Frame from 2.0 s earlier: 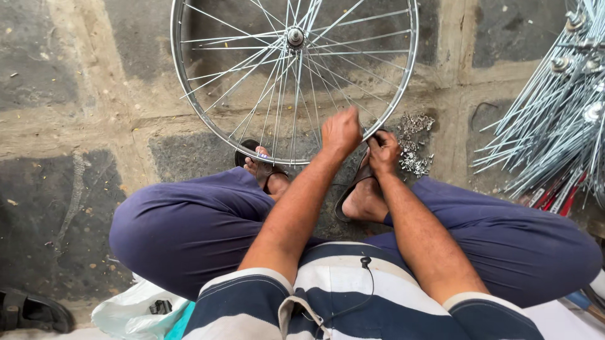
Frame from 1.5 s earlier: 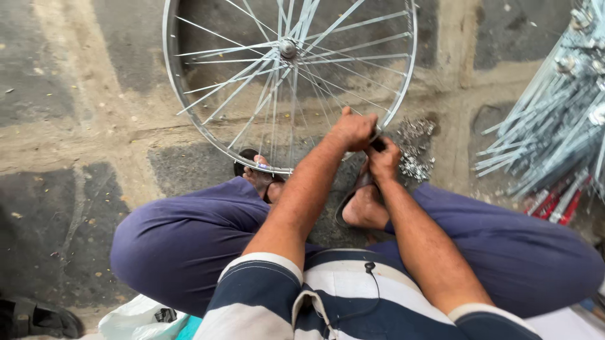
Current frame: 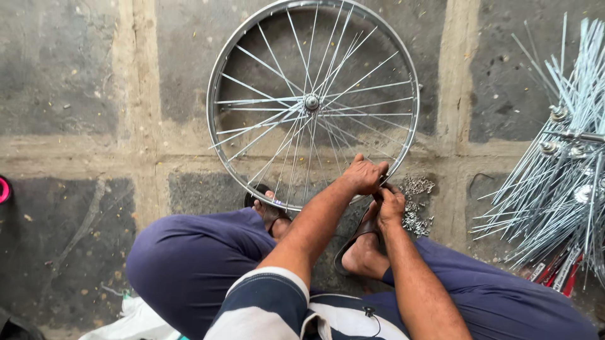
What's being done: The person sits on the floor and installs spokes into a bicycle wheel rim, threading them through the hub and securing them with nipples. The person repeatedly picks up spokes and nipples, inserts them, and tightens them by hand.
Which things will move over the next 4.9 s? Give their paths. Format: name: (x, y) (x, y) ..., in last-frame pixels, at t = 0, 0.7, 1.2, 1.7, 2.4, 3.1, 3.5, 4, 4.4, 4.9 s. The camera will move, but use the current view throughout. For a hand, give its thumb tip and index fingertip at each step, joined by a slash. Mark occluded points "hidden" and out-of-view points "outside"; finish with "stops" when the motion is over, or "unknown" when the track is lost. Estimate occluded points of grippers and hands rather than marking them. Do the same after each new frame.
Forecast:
thin steel spoke: hidden hidden hidden hidden hidden (266, 136) (267, 135) (298, 142) (329, 139) (338, 139)
left hand: (381, 187)/(380, 174) (379, 181)/(379, 173) (339, 146)/(330, 139) (300, 119)/(306, 124) (299, 118)/(287, 117) (289, 123)/(288, 121) (306, 132)/(302, 136) (298, 154)/(292, 145) (342, 156)/(342, 152) (370, 180)/(359, 172)
right hand: (381, 188)/(380, 183) (385, 187)/(383, 179) (359, 177)/(376, 168) (352, 184)/(353, 181) (352, 183)/(353, 181) (353, 183)/(354, 181) (352, 183)/(353, 181) (350, 182)/(351, 180) (335, 213)/(342, 186) (415, 180)/(419, 172)

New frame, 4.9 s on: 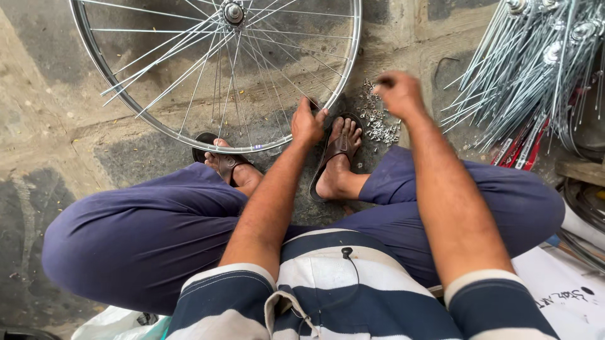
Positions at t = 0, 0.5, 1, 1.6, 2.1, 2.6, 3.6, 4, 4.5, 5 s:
silver spoked bicycle wheel: (229, 16) (217, 19) (217, 26) (208, 12) (207, 8) (206, 5) (205, 10) (212, 21) stops
thin steel spoke: (276, 70) (267, 70) (261, 62) (258, 59) stops
left hand: (325, 110)/(311, 103) (319, 102)/(312, 101) (311, 94)/(304, 92) (311, 91)/(305, 89) (307, 92)/(306, 85) (311, 92)/(311, 87) (308, 89)/(304, 88) stops
right hand: (373, 96)/(376, 86) (372, 105)/(370, 104) (401, 101)/(402, 94) (397, 110)/(395, 111) (366, 84)/(367, 80) (317, 93)/(315, 89) (324, 107)/(326, 102) (321, 107)/(326, 101) (321, 104)/(328, 98) (317, 105)/(317, 103)

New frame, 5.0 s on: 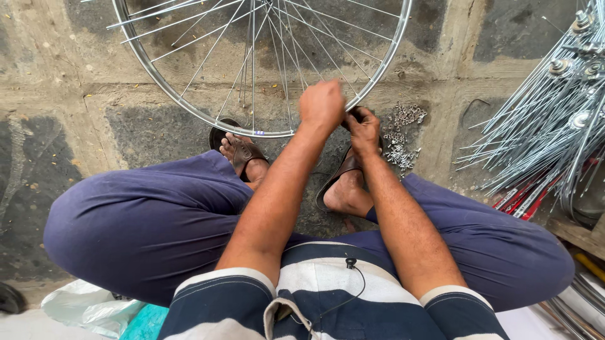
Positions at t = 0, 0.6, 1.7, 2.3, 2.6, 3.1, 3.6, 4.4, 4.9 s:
silver spoked bicycle wheel: (265, 2) outside outside outside outside outside (316, 2) (290, 10) outside
small black nipple driver: (354, 115) (356, 115) (411, 129) (397, 127) (389, 125) (374, 122) hidden hidden hidden
left hand: (340, 97)/(338, 92) (344, 109)/(336, 109) (338, 104)/(335, 108) (338, 107)/(337, 106) (339, 106)/(338, 106) (363, 100)/(358, 97) (376, 98)/(381, 94) (364, 123)/(369, 116) (347, 110)/(328, 96)
right hand: (346, 114)/(346, 111) (344, 115)/(345, 112) (409, 135)/(409, 130) (397, 128)/(397, 125) (392, 128)/(396, 120) (371, 125)/(376, 118) (390, 116)/(392, 107) (373, 142)/(377, 133) (370, 142)/(370, 135)

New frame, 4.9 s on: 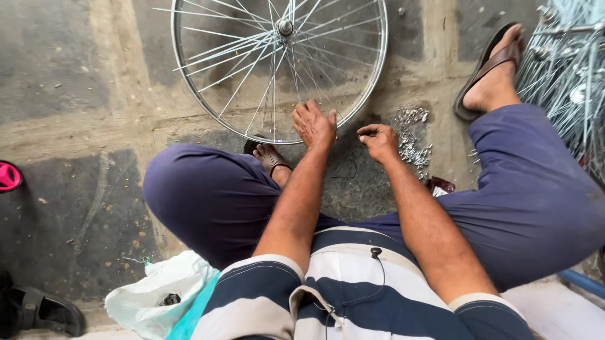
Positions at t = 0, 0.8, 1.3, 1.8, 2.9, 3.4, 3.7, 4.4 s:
silver spoked bicycle wheel: (284, 30) (284, 41) (284, 48) (283, 52) (277, 47) (278, 45) (279, 47) (280, 51)
thin steel spoke: hidden hidden (300, 87) (319, 87) (313, 88) stops
left hand: (332, 112)/(314, 105) (337, 119)/(312, 102) (328, 122)/(322, 121) (351, 117)/(344, 118) (351, 128)/(341, 118) stops
right hand: (361, 136)/(360, 131) (357, 152)/(354, 147) (359, 145)/(356, 140) (358, 141)/(368, 137) (352, 142)/(353, 136) (413, 137)/(416, 133) (404, 139)/(405, 134) (410, 137)/(414, 135)

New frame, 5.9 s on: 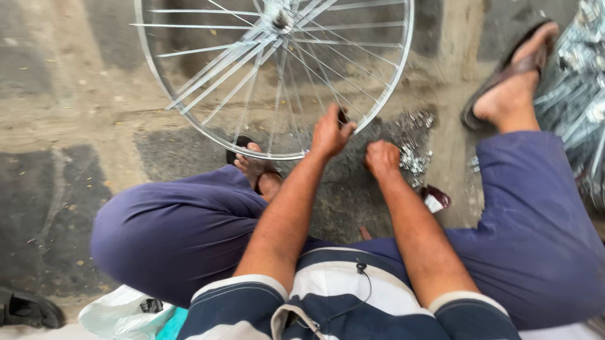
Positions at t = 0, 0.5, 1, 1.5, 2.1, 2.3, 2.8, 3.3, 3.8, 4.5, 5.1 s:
silver spoked bicycle wheel: (278, 24) (277, 20) (273, 22) (288, 33) (288, 36) (285, 36) (286, 37) (287, 35) (283, 33) (290, 34) (283, 44)
thin steel spoke: hidden hidden hidden hidden (261, 79) (307, 75) (307, 97) (295, 94) (299, 93) (316, 92) (319, 91)
left hand: (353, 123)/(341, 109) (350, 121)/(341, 110) (348, 124)/(340, 110) (362, 127)/(351, 115) (285, 81)/(282, 76) (322, 99)/(315, 92) (312, 83)/(309, 77) (295, 114)/(291, 85) (316, 127)/(301, 111) (344, 126)/(336, 127) (353, 124)/(343, 125)
right hand: (369, 153)/(371, 153) (391, 117)/(390, 113) (378, 120)/(378, 114) (378, 119)/(381, 114) (378, 112)/(382, 106) (376, 112)/(379, 107) (376, 112)/(379, 107) (374, 112)/(376, 106) (372, 110)/(375, 103) (381, 115)/(384, 108) (356, 147)/(369, 142)

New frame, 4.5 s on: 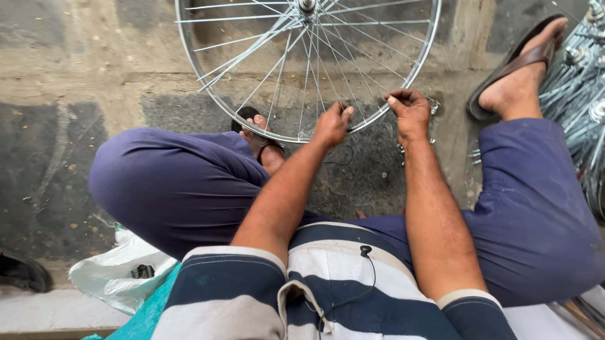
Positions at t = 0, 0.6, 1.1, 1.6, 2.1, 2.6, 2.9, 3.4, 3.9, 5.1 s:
silver spoked bicycle wheel: (307, 8) (300, 18) (297, 18) (302, 14) (306, 7) (305, 8) (306, 7) (307, 6) (305, 6) (310, 20)
small black nipple driver: hidden hidden hidden (369, 132) (369, 133) (371, 132) (424, 133) hidden hidden hidden
left hand: (352, 108)/(343, 110) (361, 108)/(351, 108) (360, 106)/(351, 109) (361, 107)/(357, 107) (364, 126)/(354, 126) (364, 122)/(360, 122) (359, 118)/(359, 122) (365, 119)/(359, 126) (367, 116)/(365, 122) (369, 121)/(368, 124)
right hand: (390, 100)/(394, 94) (361, 132)/(375, 128) (362, 131)/(375, 129) (362, 132)/(361, 127) (359, 134)/(362, 130) (363, 136)/(365, 129) (413, 134)/(416, 130) (417, 132)/(421, 131) (424, 135)/(427, 130) (420, 142)/(419, 144)

